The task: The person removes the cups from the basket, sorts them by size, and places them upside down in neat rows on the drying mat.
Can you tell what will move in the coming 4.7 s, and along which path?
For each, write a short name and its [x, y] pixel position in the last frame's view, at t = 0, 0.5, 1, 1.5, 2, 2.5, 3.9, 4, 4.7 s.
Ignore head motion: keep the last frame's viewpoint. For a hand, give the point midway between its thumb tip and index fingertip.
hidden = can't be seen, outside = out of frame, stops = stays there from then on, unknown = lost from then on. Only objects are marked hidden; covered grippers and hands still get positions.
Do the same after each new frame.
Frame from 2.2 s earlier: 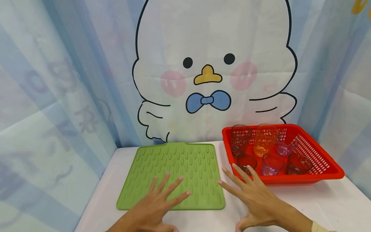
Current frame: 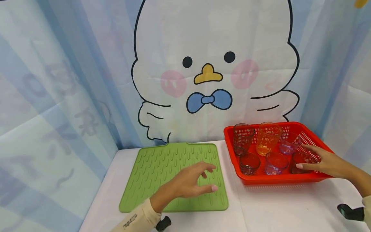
small gray translucent cup: [302, 162] [303, 162] [302, 161] [304, 154] [283, 153] [256, 172] [243, 183] stops
left hand: [217, 177] [221, 174] [227, 171] [235, 164] [243, 162] [247, 168] [239, 179] [239, 181] [235, 183]
right hand: [300, 155] [301, 161] [301, 160] [302, 153] [282, 154] [254, 172] [241, 181] stops

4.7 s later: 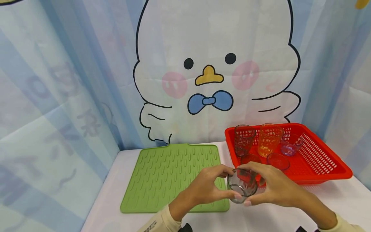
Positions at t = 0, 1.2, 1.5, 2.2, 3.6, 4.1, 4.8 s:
small gray translucent cup: [242, 185] [230, 180] [224, 179] [215, 179] [207, 182] [206, 184] [204, 183]
left hand: [236, 184] [225, 176] [219, 176] [212, 176] [196, 182] [179, 190] [137, 201]
right hand: [239, 183] [225, 185] [221, 184] [214, 185] [213, 184] [213, 185] [210, 181]

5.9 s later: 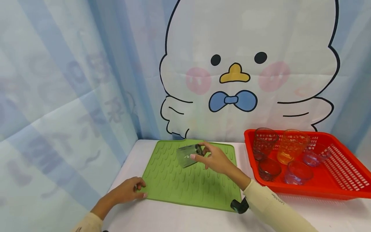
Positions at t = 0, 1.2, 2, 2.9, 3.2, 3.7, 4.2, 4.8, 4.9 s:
small gray translucent cup: [189, 155] [172, 150] [165, 154] stops
right hand: [195, 149] [171, 145] [164, 149] [172, 147] [178, 146] [195, 151] [228, 160] [285, 167] [290, 166]

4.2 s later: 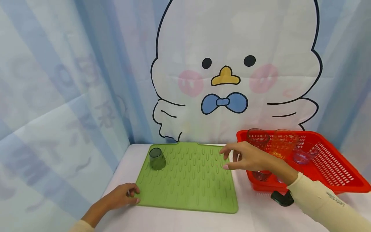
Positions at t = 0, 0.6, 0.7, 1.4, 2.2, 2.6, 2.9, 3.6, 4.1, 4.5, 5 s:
small blue translucent cup: [289, 172] [289, 172] [289, 172] [289, 172] [290, 171] [291, 170] [292, 166] [278, 158] [254, 169] [237, 177] [222, 182]
left hand: [142, 196] [142, 197] [142, 197] [142, 197] [142, 197] [142, 197] [146, 194] [165, 183] [187, 182] [206, 181] [218, 184]
right hand: [222, 161] [277, 166] [281, 165] [291, 168] [291, 170] [291, 168] [291, 164] [278, 158] [253, 170] [238, 177] [224, 182]

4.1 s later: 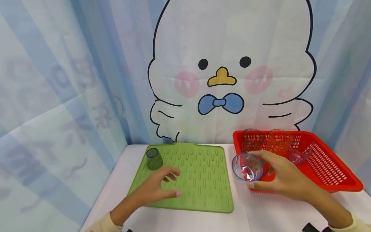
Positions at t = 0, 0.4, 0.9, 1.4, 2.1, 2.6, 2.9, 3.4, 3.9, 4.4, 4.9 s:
small blue translucent cup: [248, 168] [232, 177] [217, 181] [215, 184] [210, 181] [211, 182] [209, 181] [210, 180] [213, 181] [208, 183] [208, 185]
left hand: [183, 181] [201, 180] [213, 183] [215, 183] [210, 178] [211, 179] [209, 178] [206, 177] [203, 181] [198, 183] [177, 190]
right hand: [247, 170] [232, 177] [219, 182] [216, 184] [214, 185] [207, 188] [206, 188] [212, 184] [218, 182] stops

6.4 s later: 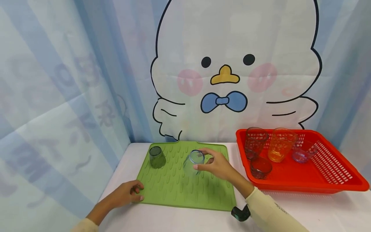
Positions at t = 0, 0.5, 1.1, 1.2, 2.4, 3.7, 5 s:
small blue translucent cup: [194, 162] [187, 158] [180, 155] [179, 154] [176, 156] stops
right hand: [196, 158] [187, 152] [181, 150] [179, 149] [181, 147] [246, 155] [261, 168]

